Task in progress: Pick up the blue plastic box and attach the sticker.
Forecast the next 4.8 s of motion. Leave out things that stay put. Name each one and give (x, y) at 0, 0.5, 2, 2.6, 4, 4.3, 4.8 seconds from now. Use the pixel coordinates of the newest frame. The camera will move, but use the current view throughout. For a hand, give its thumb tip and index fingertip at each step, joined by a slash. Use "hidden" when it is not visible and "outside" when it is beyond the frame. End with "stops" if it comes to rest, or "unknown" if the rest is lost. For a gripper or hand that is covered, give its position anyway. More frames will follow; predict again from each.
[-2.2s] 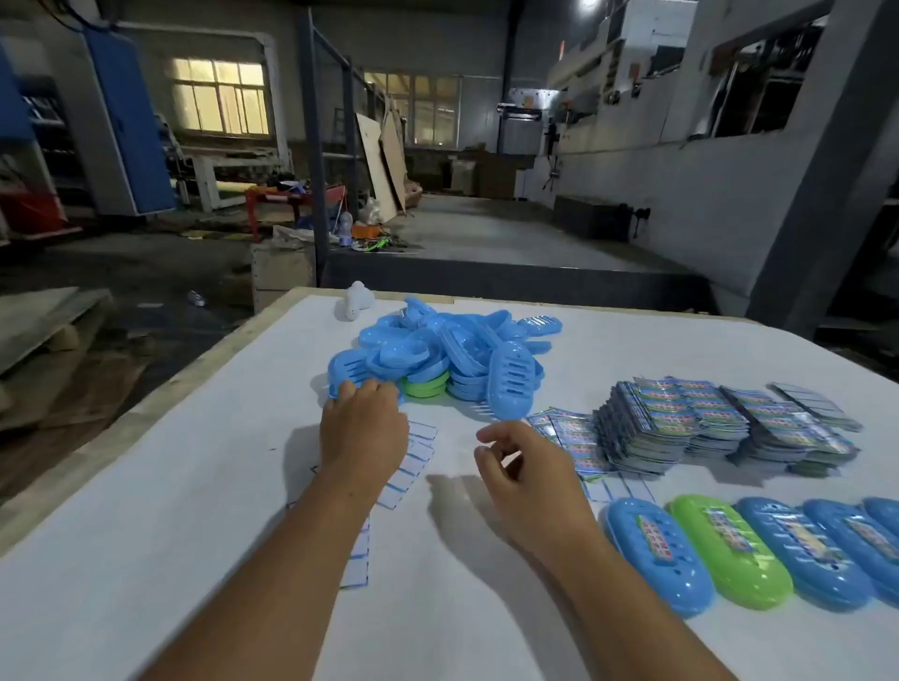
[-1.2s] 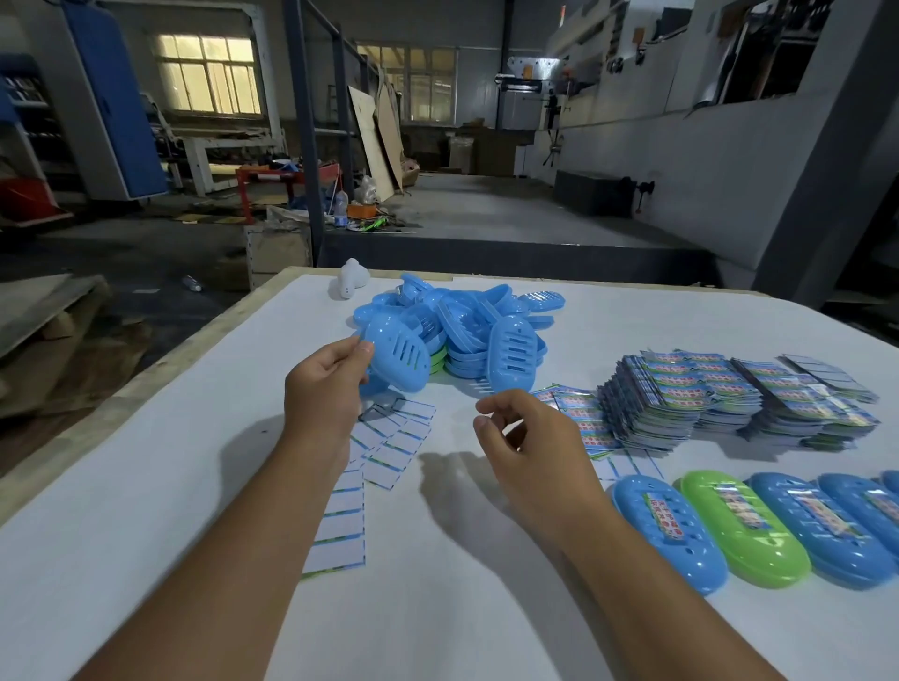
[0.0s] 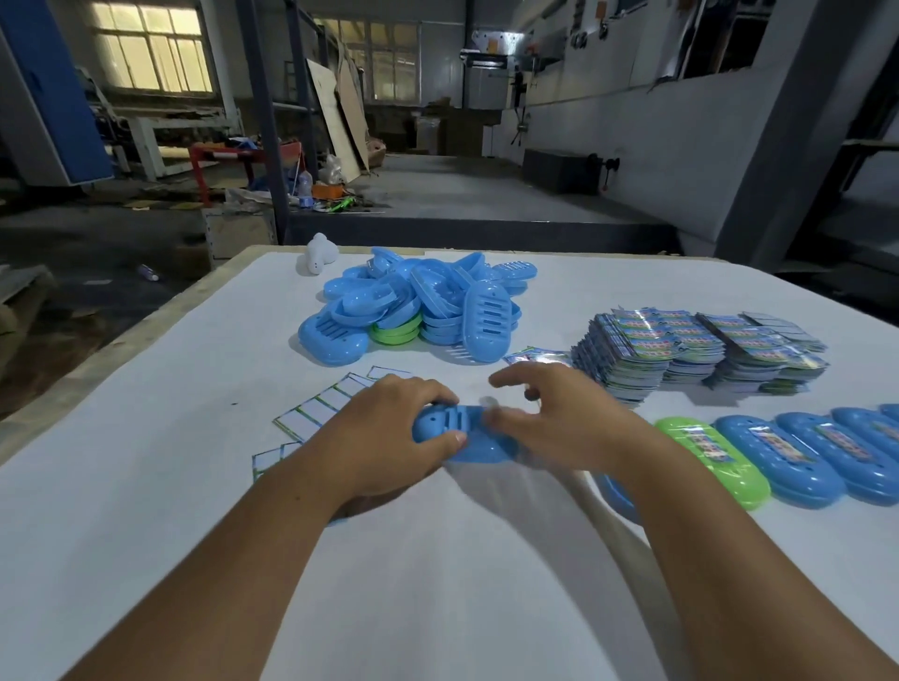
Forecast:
blue slotted plastic soap box: (466, 433) (467, 433) (432, 439) stops
colorful sticker sheet: (546, 361) (554, 372) (478, 415) (481, 430) (485, 412) (486, 413) (480, 417)
left hand: (461, 432)/(459, 397) (464, 428)/(456, 393) (433, 369)/(439, 397) (459, 376)/(464, 385) (446, 359)/(454, 374) (445, 363)/(455, 381) (455, 371)/(458, 385)
right hand: (482, 410)/(486, 381) (561, 396)/(578, 408) (482, 360)/(505, 362) (474, 384)/(474, 411) (481, 357)/(477, 347) (482, 358)/(476, 350) (472, 372)/(482, 385)

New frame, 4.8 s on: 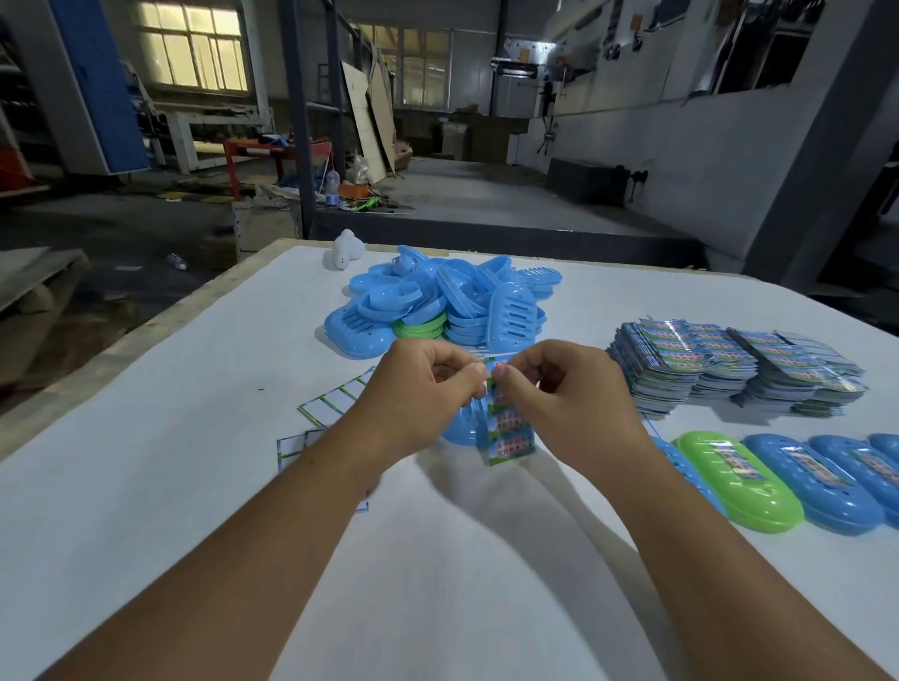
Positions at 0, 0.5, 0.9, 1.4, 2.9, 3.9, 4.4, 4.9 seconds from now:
blue slotted plastic soap box: (466, 423) (466, 423) (466, 423) (466, 423) (466, 423) (466, 423) (488, 430) (490, 430)
colorful sticker sheet: (507, 413) (511, 428) (509, 426) (420, 424) (362, 428) stops
small colorful sticker: (497, 371) (499, 376) (496, 376) (537, 363) (499, 377) (490, 403) stops
small colorful sticker: (501, 399) (473, 401) (453, 402) (430, 403) hidden hidden hidden hidden
small colorful sticker: (508, 423) (475, 423) (450, 424) (423, 424) hidden hidden hidden hidden
left hand: (481, 367)/(484, 382) (485, 380)/(493, 392) (486, 376)/(489, 389) (396, 351)/(390, 373) (485, 367)/(482, 390) (468, 402)/(466, 415) (463, 400)/(458, 414) (479, 386)/(454, 386)
right hand: (498, 370)/(507, 383) (507, 383)/(503, 401) (505, 378)/(505, 405) (532, 382)/(550, 405) (519, 371)/(541, 402) (515, 401)/(547, 427) (509, 402)/(528, 425) (498, 395)/(534, 421)

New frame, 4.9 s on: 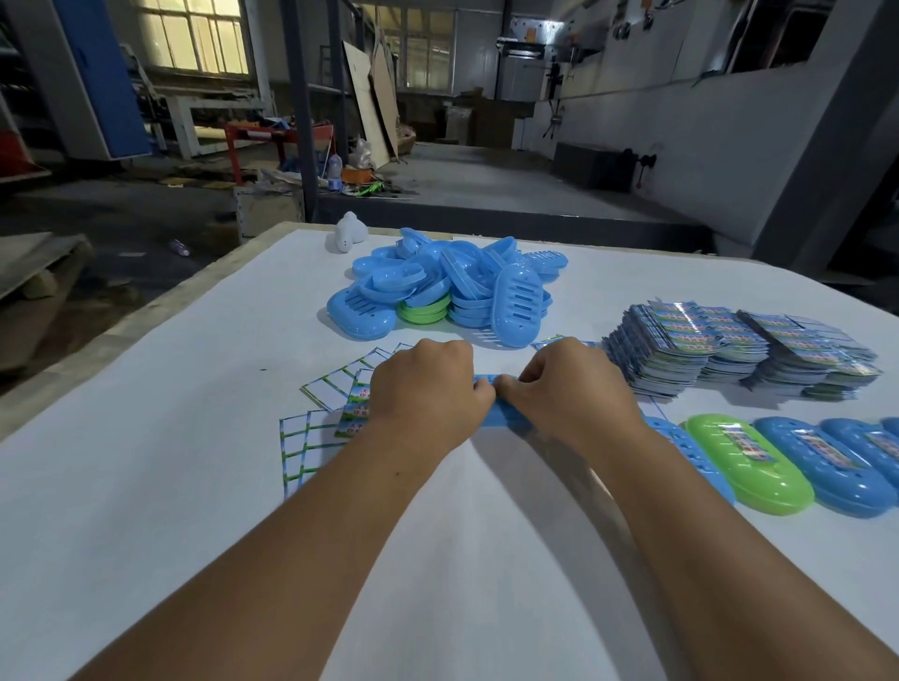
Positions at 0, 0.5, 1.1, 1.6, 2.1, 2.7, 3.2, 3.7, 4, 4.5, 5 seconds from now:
blue slotted plastic soap box: (496, 404) (500, 407) (672, 493) (702, 475) stops
blue slotted plastic soap box: (361, 315) (361, 315) (361, 315) (361, 315) (364, 313) (359, 301) (391, 315) (498, 384) (499, 400) (477, 410) (477, 410)
colorful sticker sheet: (358, 403) (358, 403) (358, 403) (358, 403) (358, 403) (358, 403) (358, 403) (358, 403) (382, 401) (394, 373) (465, 387)
small colorful sticker: (490, 383) (498, 396) hidden hidden (689, 451) stops
small colorful sticker: hidden hidden hidden hidden (379, 391) (379, 391) (379, 391) (382, 391) (384, 390) (408, 361) (469, 367)
small colorful sticker: hidden hidden hidden hidden (373, 408) (373, 408) (373, 408) (383, 400) (389, 395) (399, 385) (470, 397)
left hand: (483, 367)/(459, 368) (460, 364)/(456, 352) (467, 366)/(464, 368) (469, 367)/(466, 372) (393, 325)/(352, 304) (378, 300)/(346, 291) (383, 310)/(400, 303) (418, 341)/(441, 340) (412, 388)/(367, 359) (400, 341)/(389, 335) (439, 359)/(436, 335)
right hand: (503, 377)/(540, 403) (469, 412)/(463, 356) (581, 459)/(608, 433) (579, 421)/(565, 385) (503, 410)/(499, 394) (493, 411)/(495, 396) (487, 391)/(491, 355) (479, 406)/(494, 355) (484, 421)/(508, 361) (497, 370)/(511, 347) (483, 364)/(488, 342)

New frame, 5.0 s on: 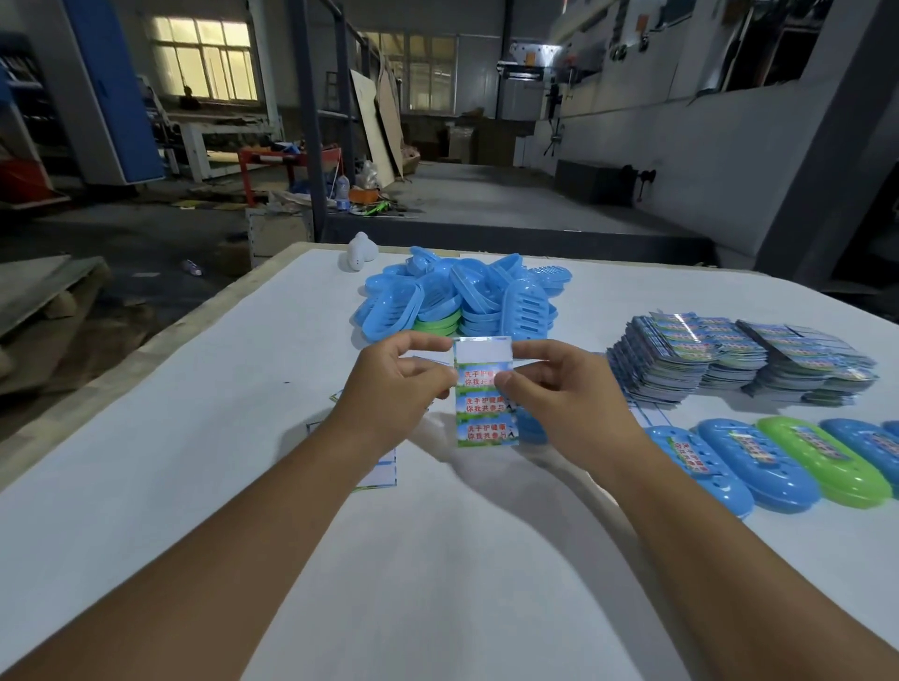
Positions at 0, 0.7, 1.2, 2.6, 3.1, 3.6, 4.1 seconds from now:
colorful sticker sheet: (485, 392) (490, 395) (490, 403) (410, 408) hidden hidden hidden
small colorful sticker: (483, 376) (487, 379) (488, 383) (503, 384) (491, 385) (488, 376) (499, 379)
small colorful sticker: (485, 404) (491, 407) hidden (412, 417) hidden hidden hidden
left hand: (454, 369)/(451, 347) (461, 377)/(453, 348) (479, 383)/(473, 352) (384, 372)/(384, 368) (487, 384)/(485, 400) (481, 371)/(484, 377) (489, 366)/(483, 377)
right hand: (495, 374)/(500, 353) (498, 375)/(501, 353) (487, 389)/(490, 407) (518, 384)/(528, 406) (497, 385)/(509, 408) (487, 374)/(489, 402) (515, 376)/(527, 407)

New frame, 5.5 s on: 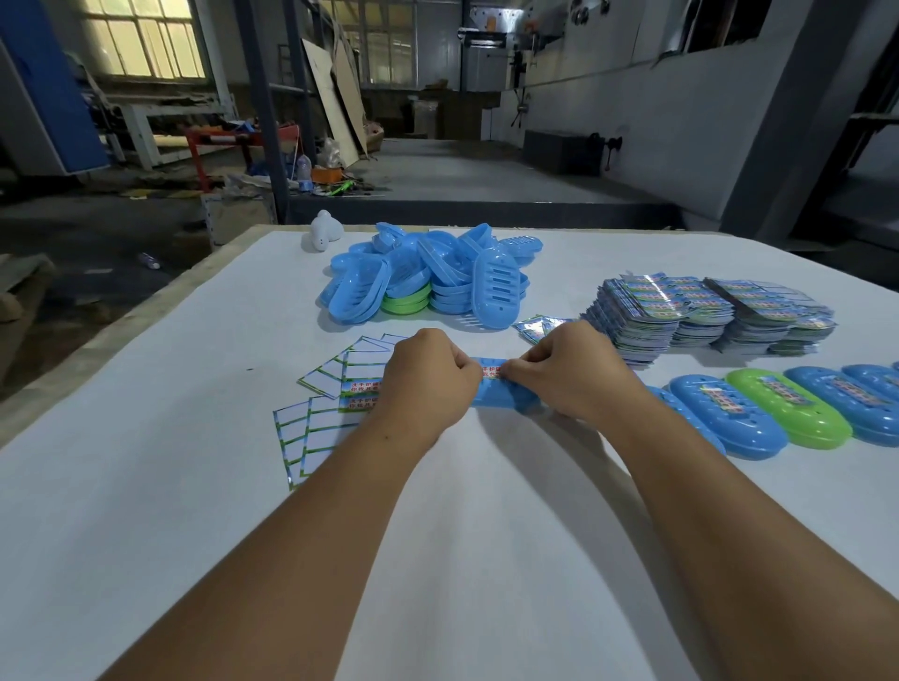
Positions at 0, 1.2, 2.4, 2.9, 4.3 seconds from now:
blue slotted plastic soap box: (501, 386) (543, 413) (683, 426) stops
blue slotted plastic soap box: (358, 286) (358, 286) (355, 284) (348, 293) (472, 385)
small colorful sticker: (490, 371) (528, 387) hidden hidden (667, 416)
left hand: (466, 363)/(465, 381) (457, 342)/(447, 328) (352, 310)/(340, 293) (370, 317)/(352, 309) (383, 384)/(347, 338)
right hand: (505, 366)/(532, 392) (496, 397)/(508, 373) (518, 387)/(520, 359) (500, 391)/(504, 368) (472, 405)/(473, 359)

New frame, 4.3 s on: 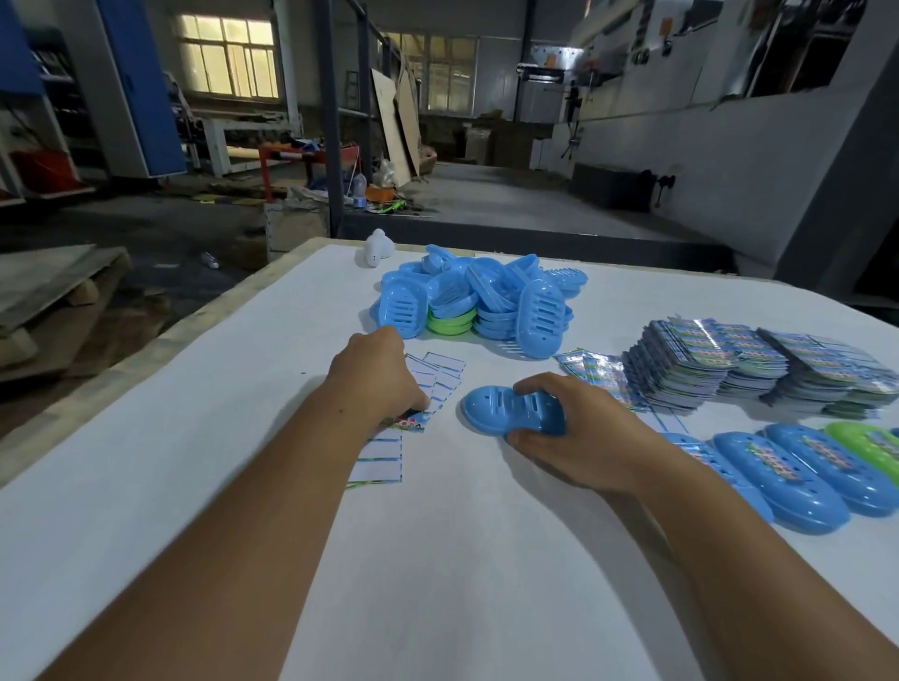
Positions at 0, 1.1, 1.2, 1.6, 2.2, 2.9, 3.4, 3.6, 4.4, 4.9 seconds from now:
colorful sticker sheet: (416, 400) (533, 365) (534, 366) (534, 369) (536, 377) (455, 367) (400, 391) stops
small colorful sticker: hidden (527, 374) (528, 374) (526, 377) (529, 387) (553, 369) (540, 369) (540, 366) (529, 365) (530, 372)
left hand: (426, 400)/(396, 353) (502, 371)/(493, 340) (502, 375)/(493, 342) (509, 381)/(494, 351) (519, 381)/(500, 357) (420, 342)/(431, 344) (501, 355)/(494, 362) (541, 360)/(538, 374) (521, 356)/(507, 383) (511, 361)/(491, 387)
right hand: (511, 431)/(514, 387) (533, 370)/(537, 347) (533, 370)/(538, 348) (522, 374)/(533, 386) (540, 378)/(534, 402) (569, 371)/(580, 396) (559, 370)/(572, 398) (551, 365)/(553, 396) (551, 370)/(520, 369) (545, 365)/(552, 389)

